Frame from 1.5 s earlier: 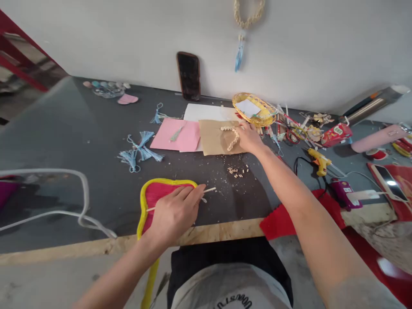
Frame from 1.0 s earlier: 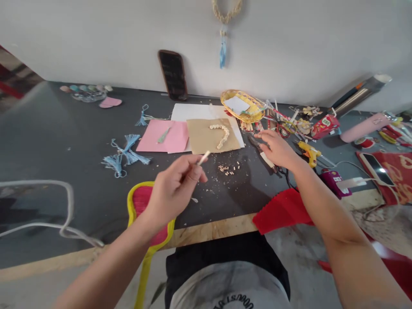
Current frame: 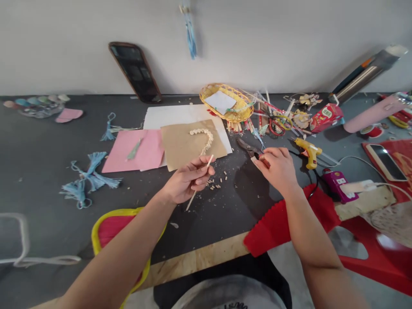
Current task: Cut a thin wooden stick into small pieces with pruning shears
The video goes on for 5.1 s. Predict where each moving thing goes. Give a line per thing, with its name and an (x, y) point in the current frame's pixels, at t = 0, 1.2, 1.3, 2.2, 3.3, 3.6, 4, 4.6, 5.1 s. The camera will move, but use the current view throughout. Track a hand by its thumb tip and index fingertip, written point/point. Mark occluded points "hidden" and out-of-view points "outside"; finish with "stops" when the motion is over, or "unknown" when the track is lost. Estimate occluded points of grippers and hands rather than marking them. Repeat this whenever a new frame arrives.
thin wooden stick: (200, 182) (204, 201) (204, 203) (203, 207) (201, 212) stops
small cut wood piece: hidden (225, 179) (225, 179) (224, 187) (222, 192) stops
left hand: (209, 170)/(211, 162) (216, 187)/(222, 179) (216, 189)/(223, 180) (218, 194)/(223, 191) (223, 192)/(217, 199) stops
right hand: (257, 160)/(259, 161) (226, 179)/(227, 179) (225, 179)/(227, 180) (224, 187)/(223, 186) (220, 193)/(221, 193) stops

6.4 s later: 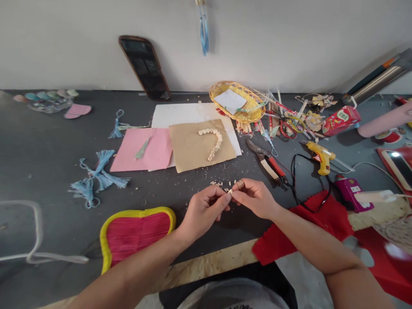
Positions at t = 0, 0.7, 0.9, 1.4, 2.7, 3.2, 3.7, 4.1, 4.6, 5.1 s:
thin wooden stick: (215, 212) (216, 215) (216, 216) (215, 216) (214, 216) (214, 216) (208, 208) (205, 204) (206, 207) (205, 209)
small cut wood piece: (230, 191) (231, 191) (231, 191) (231, 191) (231, 192) (231, 192) (230, 182) stops
left hand: (231, 194)/(227, 204) (231, 192)/(225, 203) (230, 192)/(224, 203) (231, 193)/(225, 204) (231, 195)/(225, 204) (230, 194)/(226, 205) (224, 184)/(218, 195) (219, 178)/(215, 185) (223, 181)/(216, 188) (221, 181)/(216, 188)
right hand: (231, 194)/(233, 196) (232, 192)/(232, 193) (232, 192)/(231, 193) (232, 193)/(232, 195) (232, 194)/(232, 197) (232, 193)/(233, 196) (235, 186)/(233, 189) (238, 180)/(233, 181) (268, 170)/(271, 165) (269, 172)/(270, 171)

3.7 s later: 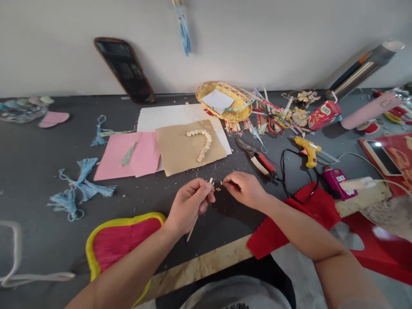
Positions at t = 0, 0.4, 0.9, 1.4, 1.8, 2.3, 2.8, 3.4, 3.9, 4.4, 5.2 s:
thin wooden stick: (200, 209) (196, 206) (197, 209) (196, 210) (195, 210) (186, 196) (186, 195) (182, 189) (184, 189) (186, 189) (191, 200)
pruning shears with red and white handles: (256, 158) (256, 158) (257, 157) (257, 157) (287, 126) (236, 155) (259, 142) (224, 169) (220, 173) (220, 174) (223, 180)
left hand: (214, 184)/(209, 195) (208, 178)/(205, 186) (212, 181)/(207, 189) (211, 181)/(207, 189) (210, 181)/(208, 188) (192, 172)/(194, 180) (190, 171)/(192, 181) (191, 175)/(193, 178) (198, 181)/(199, 188) (199, 182)/(201, 192) (203, 194)/(206, 202)
right hand: (226, 185)/(225, 188) (229, 179)/(225, 181) (258, 167)/(262, 162) (260, 169)/(261, 168) (276, 159)/(277, 148) (252, 169)/(245, 161) (248, 174)/(255, 172) (241, 186)/(230, 181) (238, 188)/(228, 184) (238, 187)/(227, 177) (233, 187)/(224, 166)

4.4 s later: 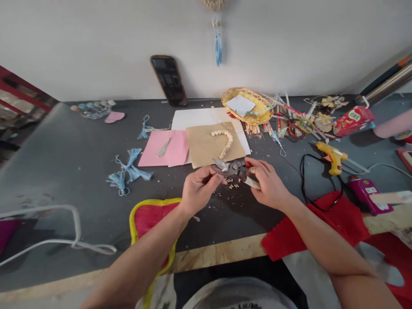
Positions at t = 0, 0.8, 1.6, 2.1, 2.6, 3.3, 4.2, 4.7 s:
thin wooden stick: (211, 178) (216, 187) (214, 177) (216, 181) (221, 185) (215, 177) (219, 185) (217, 176)
pruning shears with red and white handles: (239, 170) (241, 176) (247, 165) (247, 167) (248, 172) (247, 165) (247, 170) (247, 164)
left hand: (222, 173)/(222, 182) (226, 182)/(228, 191) (224, 174)/(225, 175) (225, 176)/(223, 184) (228, 183)/(224, 191) (223, 174)/(224, 174) (225, 184)/(223, 186) (226, 172)/(224, 172)
right hand: (255, 184)/(245, 174) (250, 184)/(244, 163) (254, 176)/(252, 156) (255, 179)/(250, 160) (257, 180)/(249, 160) (254, 175)/(252, 158) (258, 180)/(249, 161) (257, 174)/(253, 157)

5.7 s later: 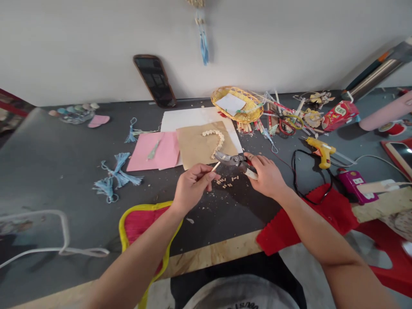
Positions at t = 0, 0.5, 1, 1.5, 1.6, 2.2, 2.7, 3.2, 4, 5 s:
thin wooden stick: (209, 176) (210, 180) (210, 188) (210, 176) (209, 176) (209, 183) (208, 177) (219, 184) (220, 186) (212, 176)
pruning shears with red and white handles: (239, 162) (239, 166) (241, 170) (240, 164) (240, 164) (240, 167) (262, 151) (266, 155) stops
left hand: (217, 173)/(214, 174) (218, 177)/(212, 183) (217, 185)/(216, 190) (216, 172)/(214, 176) (217, 172)/(214, 175) (214, 182)/(211, 186) (214, 174)/(213, 180) (221, 184)/(224, 187) (217, 188)/(224, 191) (215, 175)/(217, 175)
right hand: (249, 173)/(245, 155) (250, 176)/(242, 158) (251, 177)/(241, 159) (251, 174)/(244, 158) (251, 173)/(245, 156) (250, 176)/(242, 159) (260, 161)/(268, 147) (242, 176)/(240, 183) (240, 181)/(238, 191) (246, 151)/(242, 150)

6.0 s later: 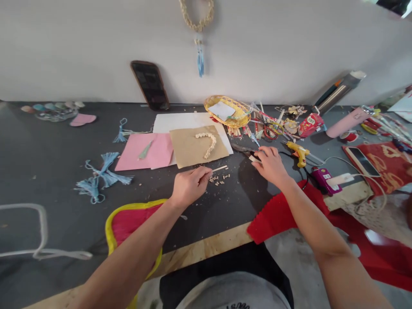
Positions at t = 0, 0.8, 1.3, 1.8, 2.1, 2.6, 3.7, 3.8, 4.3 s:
thin wooden stick: (207, 173) (206, 172) (200, 168) (204, 169) (205, 174) (204, 174) (210, 180) (209, 180) (205, 174)
pruning shears with red and white handles: (252, 154) (260, 143) (251, 157) (234, 162) (233, 163) (233, 162) (235, 168) (235, 168) (236, 162)
left hand: (209, 173)/(211, 174) (208, 171)/(210, 171) (202, 167)/(205, 169) (206, 166)/(209, 171) (209, 169)/(212, 174) (209, 170)/(212, 174) (216, 175)/(215, 186) (216, 174)/(214, 185) (211, 172)/(211, 174)
right hand: (254, 162)/(254, 156) (257, 155)/(259, 154) (252, 170)/(242, 160) (246, 175)/(237, 170) (244, 176)/(236, 171) (245, 176)/(236, 170) (242, 176)/(235, 159) (243, 177)/(235, 161) (243, 174)/(238, 156)

